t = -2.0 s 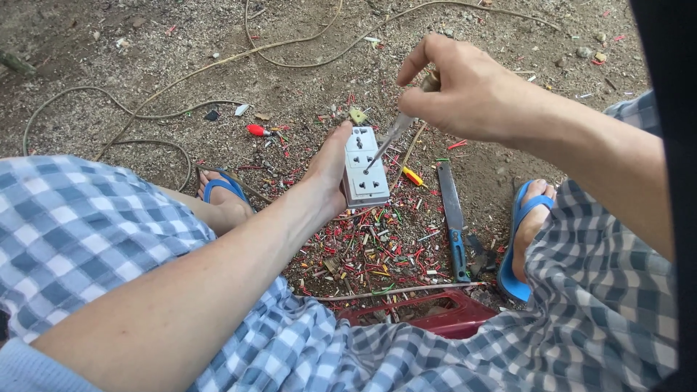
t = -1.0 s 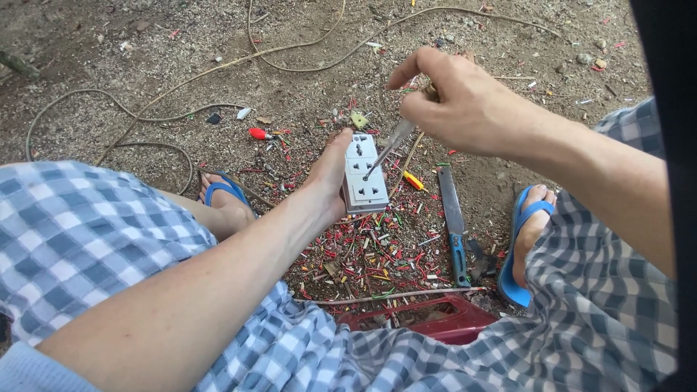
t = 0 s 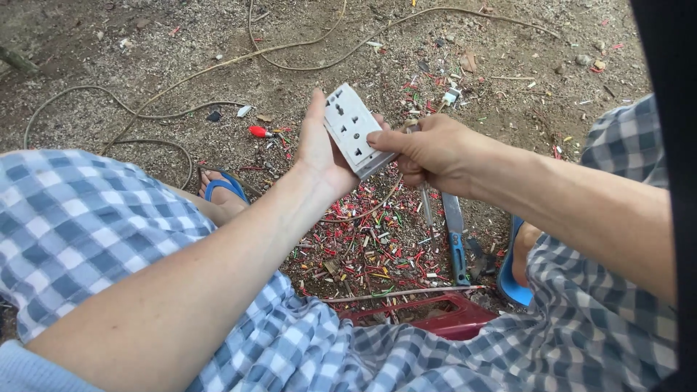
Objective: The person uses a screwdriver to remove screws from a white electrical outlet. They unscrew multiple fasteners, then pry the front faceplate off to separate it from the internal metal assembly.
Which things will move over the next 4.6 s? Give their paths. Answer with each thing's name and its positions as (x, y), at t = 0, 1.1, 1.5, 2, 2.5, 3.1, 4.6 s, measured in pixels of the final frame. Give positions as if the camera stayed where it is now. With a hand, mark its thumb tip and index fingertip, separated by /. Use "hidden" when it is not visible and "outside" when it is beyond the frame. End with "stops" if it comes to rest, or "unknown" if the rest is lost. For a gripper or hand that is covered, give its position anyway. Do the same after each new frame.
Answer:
white electrical outlet box: (356, 131) (377, 99) (375, 118) (376, 126) (375, 133) (380, 147) (385, 149)
clear-handled screwdriver: (421, 185) (443, 165) (424, 115) (415, 117) (414, 128) (453, 185) (417, 140)
left hand: (316, 93)/(360, 107) (370, 94)/(373, 95) (373, 113)/(371, 112) (386, 116)/(372, 124) (385, 120)/(368, 131) (398, 146)/(377, 147) (393, 137)/(377, 149)
right hand: (371, 144)/(379, 155) (395, 110)/(409, 123) (394, 119)/(396, 118) (397, 128)/(399, 130) (396, 133)/(400, 137) (401, 161)/(411, 159) (402, 152)/(404, 154)

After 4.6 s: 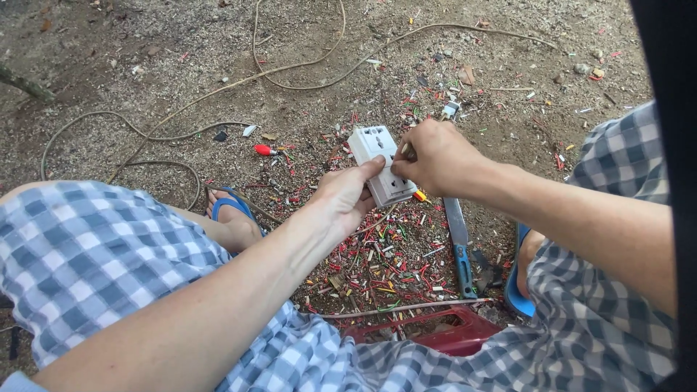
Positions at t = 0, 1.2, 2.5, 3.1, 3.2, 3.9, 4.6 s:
white electrical outlet box: (381, 164) (381, 163) (359, 139) (369, 145) stops
clear-handled screwdriver: (412, 155) (410, 150) (468, 76) (415, 95) (415, 94) (403, 106) (410, 101)
left hand: (388, 153)/(374, 164) (389, 154)/(378, 164) (357, 137)/(354, 133) (369, 144)/(366, 139) stops
right hand: (398, 167)/(400, 169) (402, 159)/(409, 163) (483, 3)/(467, 55) (406, 61)/(419, 75) (405, 61)/(419, 75) (390, 75)/(403, 91) (399, 68)/(411, 85)

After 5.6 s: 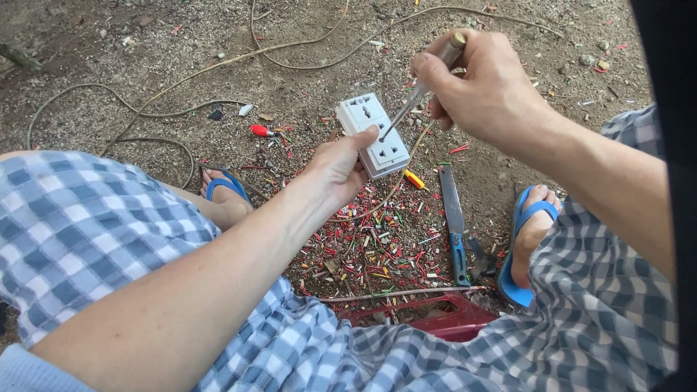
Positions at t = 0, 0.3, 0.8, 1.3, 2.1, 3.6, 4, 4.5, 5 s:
white electrical outlet box: (372, 135) (374, 140) (373, 140) (371, 144) (368, 147) (370, 149) (372, 140) (371, 118) (378, 118)
clear-handled screwdriver: (420, 90) (423, 95) (426, 101) (425, 102) (425, 110) (419, 103) (425, 74) (456, 160) (429, 175)
left hand: (374, 134)/(372, 130) (376, 138)/(372, 135) (375, 139)/(371, 135) (374, 142)/(369, 136) (370, 147)/(364, 143) (370, 146)/(365, 143) (370, 134)/(367, 132) (373, 107)/(371, 115) (387, 109)/(380, 114)
right hand: (417, 58)/(422, 81) (431, 80)/(429, 81) (439, 77)/(438, 79) (442, 67)/(433, 82) (442, 76)/(429, 78) (433, 75)/(426, 80) (428, 21)/(447, 52) (409, 120)/(411, 130) (394, 133)/(398, 136)

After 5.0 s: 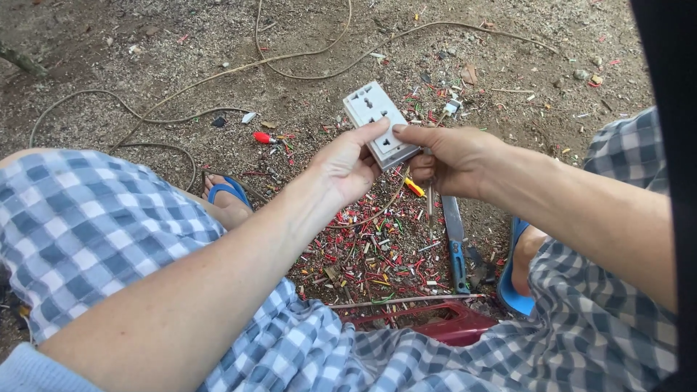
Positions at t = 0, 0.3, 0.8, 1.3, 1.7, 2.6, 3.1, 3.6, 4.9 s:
white electrical outlet box: (381, 124) (384, 99) (372, 92) (394, 71) (405, 77) (388, 114) (392, 116) (391, 116) (389, 133)
clear-handled screwdriver: (430, 180) (437, 146) (421, 109) (454, 111) (455, 132) (478, 66) (463, 75) (460, 77) (454, 105)
left hand: (390, 115)/(382, 121) (389, 105)/(386, 117) (385, 112)/(382, 101) (394, 106)/(387, 98) (409, 80)/(398, 89) (393, 126)/(382, 114) (398, 128)/(387, 116) (397, 128)/(389, 115) (395, 142)/(385, 131)
right hand: (396, 139)/(400, 142) (394, 115)/(406, 117) (395, 120)/(406, 90) (412, 95)/(425, 82) (424, 86)/(428, 96) (494, 20)/(485, 54) (461, 39)/(468, 78) (461, 42)/(468, 81) (474, 87)/(465, 76)

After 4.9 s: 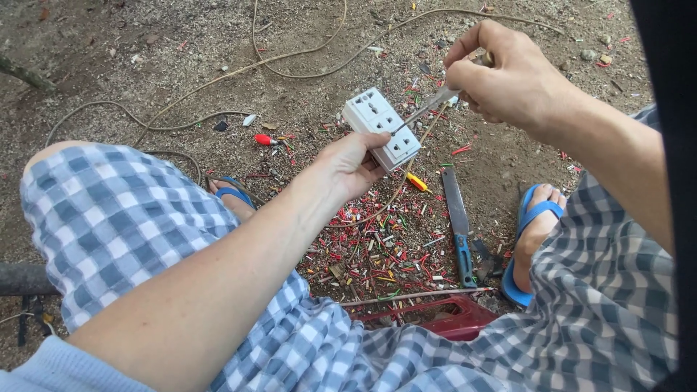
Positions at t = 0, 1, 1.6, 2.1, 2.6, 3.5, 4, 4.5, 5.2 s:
clear-handled screwdriver: (440, 99) (441, 94) (443, 98) (445, 97) (444, 99) (447, 104) (454, 99) (456, 100) (452, 93)
right hand: (459, 79)/(450, 69) (450, 48)/(453, 77) (469, 67)/(454, 60) (462, 50)/(448, 73) (470, 63)/(452, 63) (454, 53)/(455, 97) (461, 36)/(465, 88) (460, 34)/(462, 91) (448, 62)/(462, 90)

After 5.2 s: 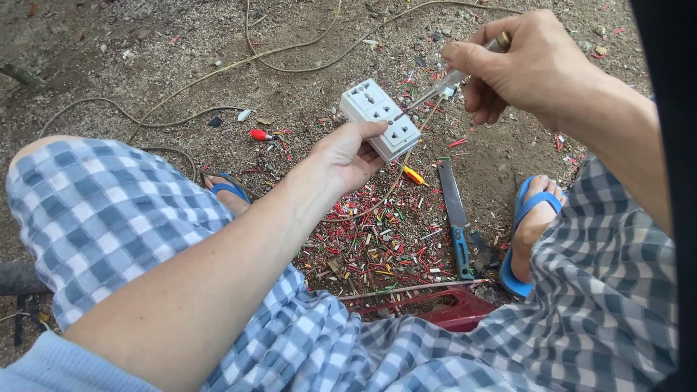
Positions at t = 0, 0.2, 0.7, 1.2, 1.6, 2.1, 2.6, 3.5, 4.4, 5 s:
white electrical outlet box: (380, 120) (381, 120) (382, 122) (382, 121) (380, 123) (379, 121) (374, 131) (377, 141) stops
clear-handled screwdriver: (448, 82) (447, 82) (444, 84) (444, 88) (446, 97) (447, 102) (434, 103) (437, 111) (438, 105) (435, 102)
left hand: (384, 128)/(376, 117) (385, 128)/(376, 117) (387, 130)/(380, 120) (388, 130)/(380, 119) (386, 132)/(380, 122) (383, 132)/(377, 120) (377, 142)/(372, 128) (380, 151)/(375, 138) (383, 151)/(379, 136) (382, 147)/(379, 134)
right hand: (443, 50)/(457, 79) (441, 53)/(457, 78) (436, 59)/(453, 82) (435, 66)/(452, 87) (451, 90)/(459, 88) (459, 78)/(463, 84) (445, 81)/(444, 72) (440, 75)/(439, 72) (445, 62)/(435, 70) (446, 76)/(432, 59)

